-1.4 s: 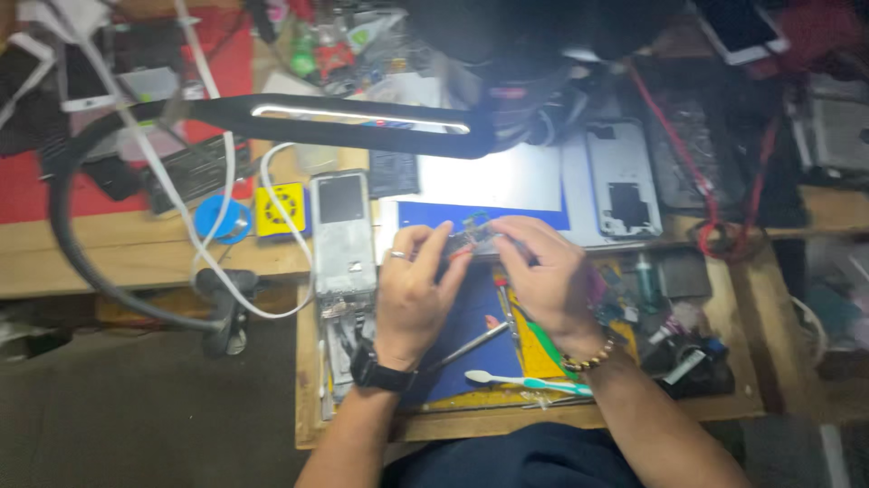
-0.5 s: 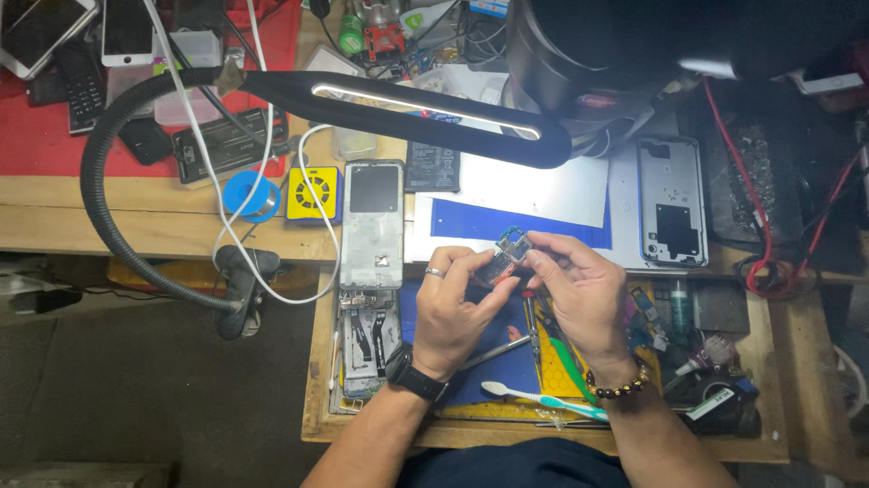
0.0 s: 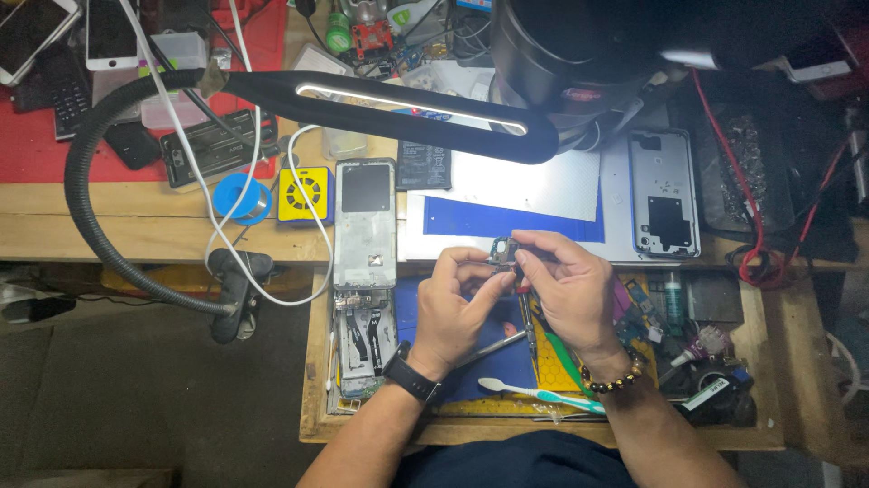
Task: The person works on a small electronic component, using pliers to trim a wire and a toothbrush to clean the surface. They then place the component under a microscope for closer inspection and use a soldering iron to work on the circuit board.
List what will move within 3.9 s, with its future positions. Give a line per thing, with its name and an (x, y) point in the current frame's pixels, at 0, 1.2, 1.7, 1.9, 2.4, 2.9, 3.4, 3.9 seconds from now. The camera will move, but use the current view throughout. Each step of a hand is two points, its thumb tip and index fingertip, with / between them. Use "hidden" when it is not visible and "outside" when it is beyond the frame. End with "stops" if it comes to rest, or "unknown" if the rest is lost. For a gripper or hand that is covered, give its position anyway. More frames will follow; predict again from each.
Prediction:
green-handled cutting pliers: (563, 355) (563, 355) (563, 355) (563, 355) (563, 355) (563, 355) (563, 355) (561, 336)
left hand: (508, 279)/(488, 256) (504, 275)/(494, 251) (502, 274)/(490, 250) (503, 274)/(490, 252) (504, 276)/(494, 253) (503, 275)/(491, 251) (492, 269)/(482, 232) (489, 268)/(478, 222)
right hand: (518, 258)/(515, 233) (514, 255)/(514, 247) (513, 255)/(507, 246) (513, 256)/(510, 246) (513, 256)/(510, 251) (512, 254)/(509, 249) (524, 262)/(518, 253) (558, 375)/(573, 340)

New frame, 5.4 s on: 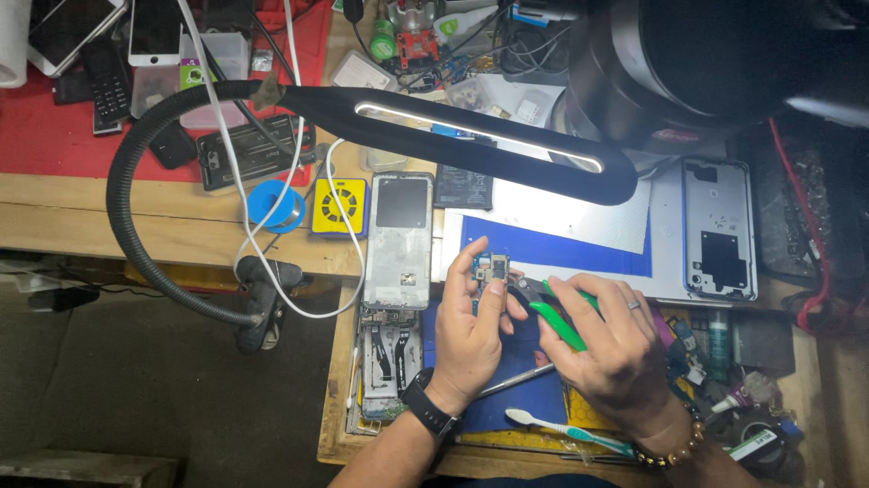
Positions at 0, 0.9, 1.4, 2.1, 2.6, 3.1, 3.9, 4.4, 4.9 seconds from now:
green-handled cutting pliers: (554, 305) (556, 304) (556, 307) (571, 307) (614, 313) (564, 310) (555, 312) stops
left hand: (500, 282)/(485, 238) (502, 281)/(490, 242) (505, 287)/(494, 247) (510, 289)/(504, 249) (498, 281)/(487, 241) (497, 283)/(481, 238) (489, 283)/(485, 238) (503, 286)/(492, 240) (509, 290)/(496, 244)
right hand: (546, 324)/(557, 281) (552, 323)/(554, 284) (554, 327)/(556, 285) (560, 325)/(566, 290) (601, 325)/(610, 285) (551, 321)/(565, 282) (548, 326)/(554, 284) (551, 322)/(562, 280) (553, 320)/(562, 279)

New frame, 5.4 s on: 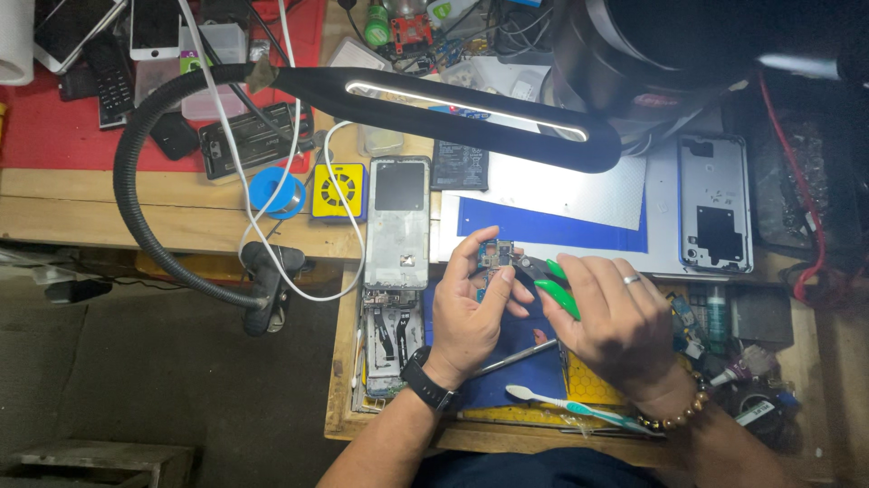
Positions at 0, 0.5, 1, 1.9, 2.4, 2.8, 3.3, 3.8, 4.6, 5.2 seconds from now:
small phone circuit board: (496, 255) (508, 264) (512, 264) (509, 263) (505, 257) (505, 258) (501, 259) (507, 265) (523, 272) (521, 272)
green-handled cutting pliers: (554, 282) (567, 290) (570, 291) (572, 293) (669, 365) (724, 399) (640, 382) (637, 381) (675, 362) (675, 362)
left hand: (511, 273)/(499, 228) (524, 281)/(514, 241) (528, 281)/(517, 241) (524, 279)/(510, 237) (516, 273)/(506, 226) (513, 275)/(505, 227) (511, 276)/(506, 228) (519, 282)/(516, 229) (531, 290)/(531, 238) (530, 288)/(529, 244)
right hand: (546, 292)/(563, 258) (550, 297)/(579, 282) (551, 299)/(580, 274) (548, 298)/(580, 289) (645, 369)/(667, 356) (711, 424)/(732, 380) (622, 398)/(645, 361) (626, 404)/(645, 357) (548, 286)/(541, 280) (551, 284)/(540, 279)

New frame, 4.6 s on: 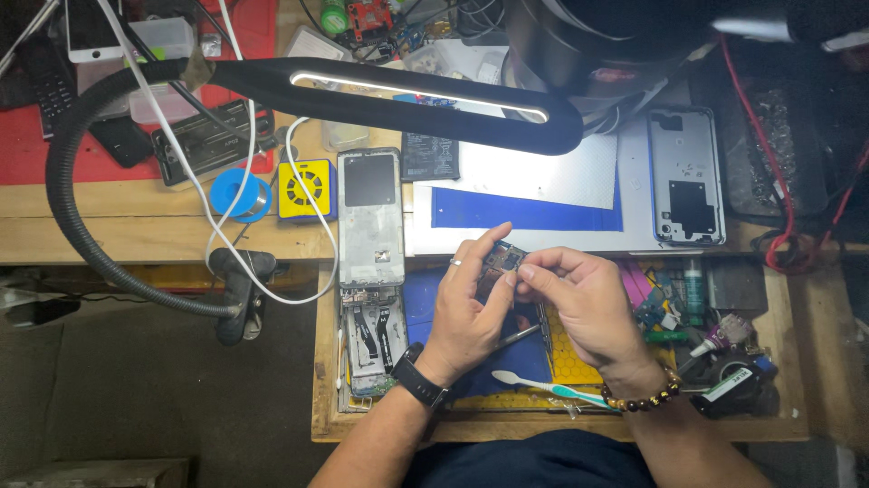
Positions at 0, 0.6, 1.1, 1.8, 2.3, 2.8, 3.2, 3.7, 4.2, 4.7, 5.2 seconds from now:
small phone circuit board: (502, 259) (500, 259) (499, 260) (501, 261) (502, 255) (504, 256) (505, 256) (507, 257) (488, 249) (481, 244) (484, 244)
white and teal toothbrush: (559, 390) (559, 390) (559, 390) (559, 390) (559, 390) (559, 390) (559, 390) (559, 390) (559, 390) (571, 346) (566, 259)
left hand: (510, 276)/(507, 224) (510, 275)/(506, 230) (508, 273)/(504, 232) (510, 276)/(507, 237) (510, 276)/(496, 222) (511, 275)/(495, 218) (510, 275)/(496, 219) (510, 276)/(500, 220) (494, 268)/(480, 209) stops
right hand: (529, 271)/(521, 265) (531, 268)/(520, 265) (528, 266)/(518, 263) (531, 267)/(521, 265) (531, 267)/(519, 264) (529, 267)/(521, 265) (528, 266)/(519, 264) (526, 266)/(519, 263) (582, 277)/(578, 282) (573, 357)/(566, 329) (595, 287)/(561, 254)

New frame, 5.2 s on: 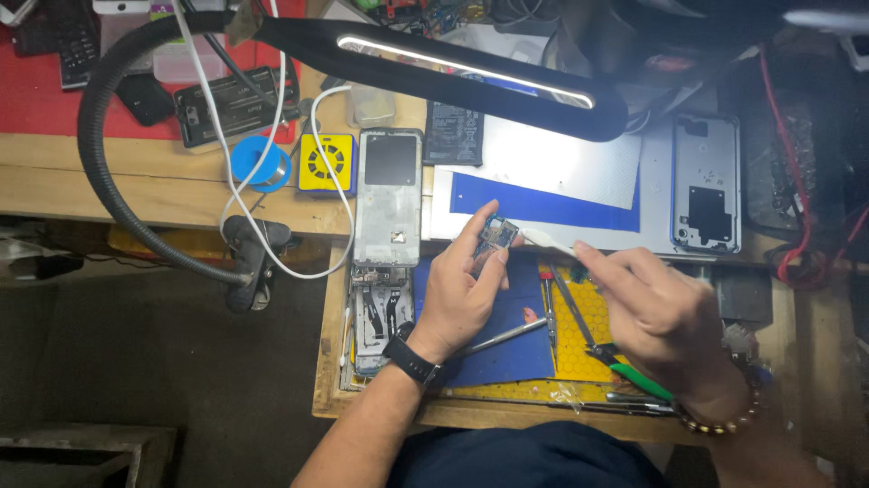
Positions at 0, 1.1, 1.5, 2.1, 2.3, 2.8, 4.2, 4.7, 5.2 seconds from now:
small phone circuit board: (497, 235) (496, 237) (495, 237) (494, 238) (495, 238) (509, 246) (527, 148) stops
white and teal toothbrush: (581, 255) (580, 265) (576, 359) (548, 389) (548, 388) (586, 395) stops
left hand: (505, 256)/(496, 203) (498, 257)/(493, 205) (500, 256)/(496, 203) (500, 257)/(497, 205) (500, 258)/(499, 206) (507, 267)/(513, 211) (501, 154)/(506, 130) (501, 144)/(501, 133) (498, 144)/(496, 138)
right hand: (606, 286)/(575, 251) (577, 283)/(567, 257) (582, 367)/(570, 349) (549, 406)/(545, 382) (558, 399)/(555, 375) (554, 302)/(558, 274) (528, 181)/(533, 160) stops

